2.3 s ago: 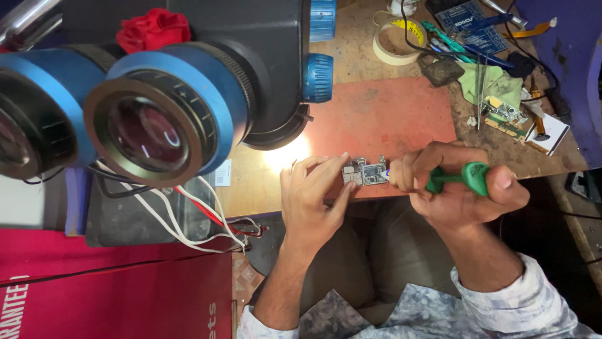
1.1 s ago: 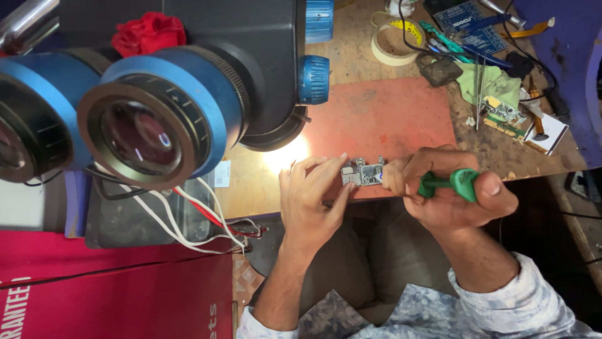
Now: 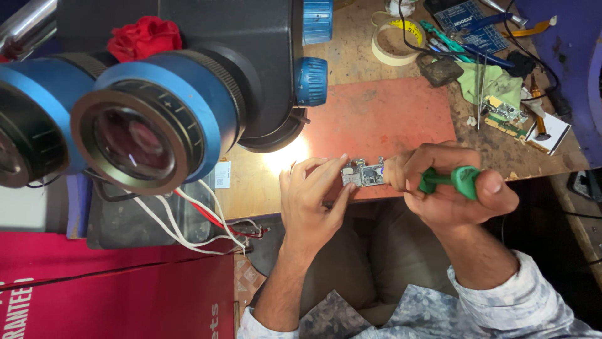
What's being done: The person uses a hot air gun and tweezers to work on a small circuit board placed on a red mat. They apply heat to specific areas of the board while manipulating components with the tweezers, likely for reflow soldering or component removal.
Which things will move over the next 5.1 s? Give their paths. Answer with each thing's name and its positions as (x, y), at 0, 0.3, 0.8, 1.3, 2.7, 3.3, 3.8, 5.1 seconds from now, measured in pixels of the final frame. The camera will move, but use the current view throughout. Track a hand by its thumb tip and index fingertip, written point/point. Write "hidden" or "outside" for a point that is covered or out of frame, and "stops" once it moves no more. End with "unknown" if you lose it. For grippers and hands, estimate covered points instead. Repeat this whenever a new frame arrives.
flux syringe with green plunger: (434, 179) (429, 180) (429, 181) (428, 180) (480, 104) stops
metal tweezers: (481, 92) (481, 92) (481, 92) (481, 92) (481, 86) (543, 60) (562, 75) outside
left hand: (353, 185)/(345, 155) (354, 185)/(344, 155) (354, 185)/(344, 155) (354, 184)/(345, 153) (362, 184)/(352, 156) (201, 283)/(178, 266) (257, 257)/(232, 234) outside/(282, 326)
right hand: (499, 180)/(416, 193) (492, 181)/(414, 195) (488, 182)/(415, 196) (485, 182)/(413, 196) (483, 94)/(497, 88) (546, 61)/(542, 72) (575, 65)/(568, 74) (559, 319)/(572, 299)

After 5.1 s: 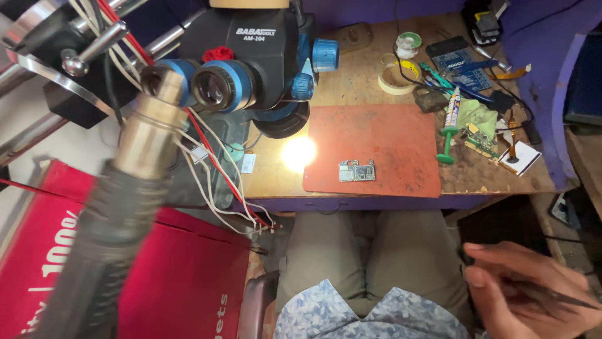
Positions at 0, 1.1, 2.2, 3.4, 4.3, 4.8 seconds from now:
small phone circuit board: (357, 171) (357, 171) (357, 171) (358, 169) (388, 163) (388, 163)
metal tweezers: (553, 297) (509, 231) hidden hidden hidden (518, 60)
black hot air gun: (118, 217) (477, 207) (562, 155) (547, 145) (427, 104) (404, 75)
left hand: (292, 302)/(276, 268) (266, 212)/(247, 205) (309, 111)/(263, 87) (346, 183)/(341, 138) (412, 164)/(413, 116) (403, 126)/(399, 90)
right hand: (476, 267)/(488, 254) (482, 224)/(499, 193) (507, 180)/(524, 151) (503, 168)/(517, 147) (403, 139)/(428, 127) (506, 95)/(522, 82)

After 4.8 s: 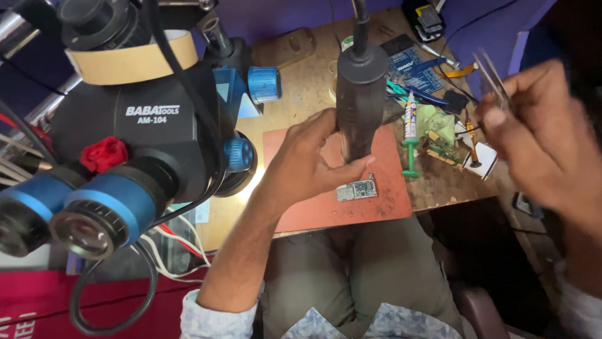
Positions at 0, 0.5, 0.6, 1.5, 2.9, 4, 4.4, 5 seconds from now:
metal tweezers: (493, 82) (438, 100) (438, 99) (443, 89) (445, 103) (414, 157) (421, 160) (398, 164)
black hot air gun: (360, 104) (366, 76) (369, 76) (323, 76) (347, 110) (348, 125) (344, 129) (353, 125)
left hand: (369, 164)/(357, 121) (376, 141)/(377, 102) (377, 139)/(376, 100) (368, 140)/(355, 108) (388, 161)/(376, 121) (374, 169)/(367, 115) (372, 172)/(360, 148) (378, 170)/(362, 110)
right hand: (481, 116)/(496, 96) (455, 122)/(459, 105) (429, 122)/(428, 101) (364, 166)/(338, 158) (464, 142)/(458, 121) (417, 184)/(417, 175) (425, 183)/(420, 172) (422, 194)/(396, 166)

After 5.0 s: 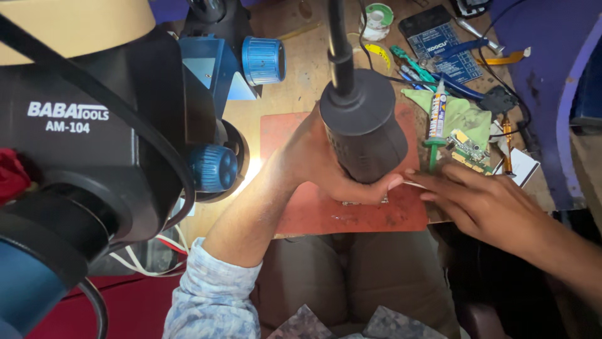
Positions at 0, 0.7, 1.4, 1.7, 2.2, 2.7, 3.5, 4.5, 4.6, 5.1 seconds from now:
metal tweezers: (419, 186) (454, 203) (437, 231) (430, 233) (412, 216) (411, 214) (406, 213) (453, 185) (454, 179) (438, 177)
black hot air gun: (363, 127) (353, 105) (427, 53) (346, 157) (314, 191) (320, 182) (329, 175) (340, 159) (343, 156) (334, 154)
left hand: (390, 186)/(377, 109) (394, 172)/(376, 143) (469, 120)/(442, 91) (401, 203)/(375, 166) (377, 214)/(355, 184) (383, 209)/(357, 186) (387, 211)/(358, 180) (391, 202)/(363, 180) (389, 199)/(363, 177) (389, 193)/(366, 167)
right hand: (436, 204)/(408, 170) (439, 202)/(432, 180) (421, 217)/(421, 199) (434, 223)/(423, 203) (422, 211)/(408, 190) (423, 212)/(404, 192) (419, 211)/(410, 192) (446, 180)/(442, 167) (442, 174)/(437, 165) (421, 181)/(419, 162)

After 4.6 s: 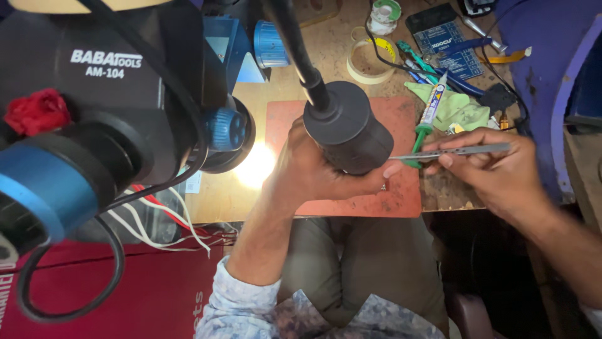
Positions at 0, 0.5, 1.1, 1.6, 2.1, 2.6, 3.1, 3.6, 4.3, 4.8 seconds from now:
metal tweezers: (451, 152) (433, 155) (427, 156) (427, 162) (427, 168) (430, 165) (430, 167) (434, 169) (436, 158) (434, 160)
black hot air gun: (348, 128) (340, 127) (343, 120) (346, 117) (355, 113) stops
left hand: (389, 171)/(366, 147) (390, 167)/(369, 141) (393, 159)/(367, 132) (392, 159)/(368, 133) (396, 156)/(375, 127) (397, 156)/(376, 126) (397, 154)/(377, 127) (396, 155)/(376, 124) (398, 155)/(381, 127) (397, 150)/(380, 119)
right hand: (443, 160)/(439, 151) (422, 166)/(422, 147) (420, 164)/(418, 154) (419, 173)/(414, 162) (415, 183)/(411, 164) (420, 181)/(418, 164) (421, 183)/(418, 164) (420, 178)/(419, 165) (421, 163)/(427, 151) (420, 164)/(429, 154)

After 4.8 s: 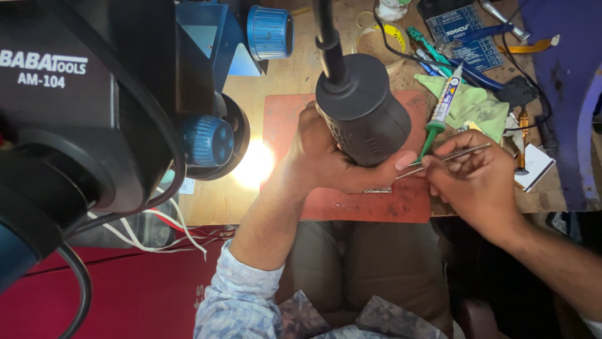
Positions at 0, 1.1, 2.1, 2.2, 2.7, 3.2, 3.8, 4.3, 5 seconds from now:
metal tweezers: (444, 160) (443, 169) (445, 169) (446, 169) (452, 170) stops
black hot air gun: (363, 110) (359, 110) (390, 91) (375, 99) (381, 127) (386, 139) (390, 141) (394, 139) (394, 136)
left hand: (406, 156)/(387, 120) (404, 156)/(382, 121) (414, 153)/(411, 111) (409, 154)/(404, 110) (400, 176)/(395, 133) (401, 182)/(395, 142) (402, 184)/(399, 145) (402, 180)/(398, 138) (404, 179)/(399, 138)
right hand: (428, 164)/(438, 154) (430, 175)/(442, 169) (436, 177)/(441, 165) (436, 178)/(441, 166) (436, 180)/(442, 169) (432, 182)/(440, 170) (433, 182)/(440, 169) stops

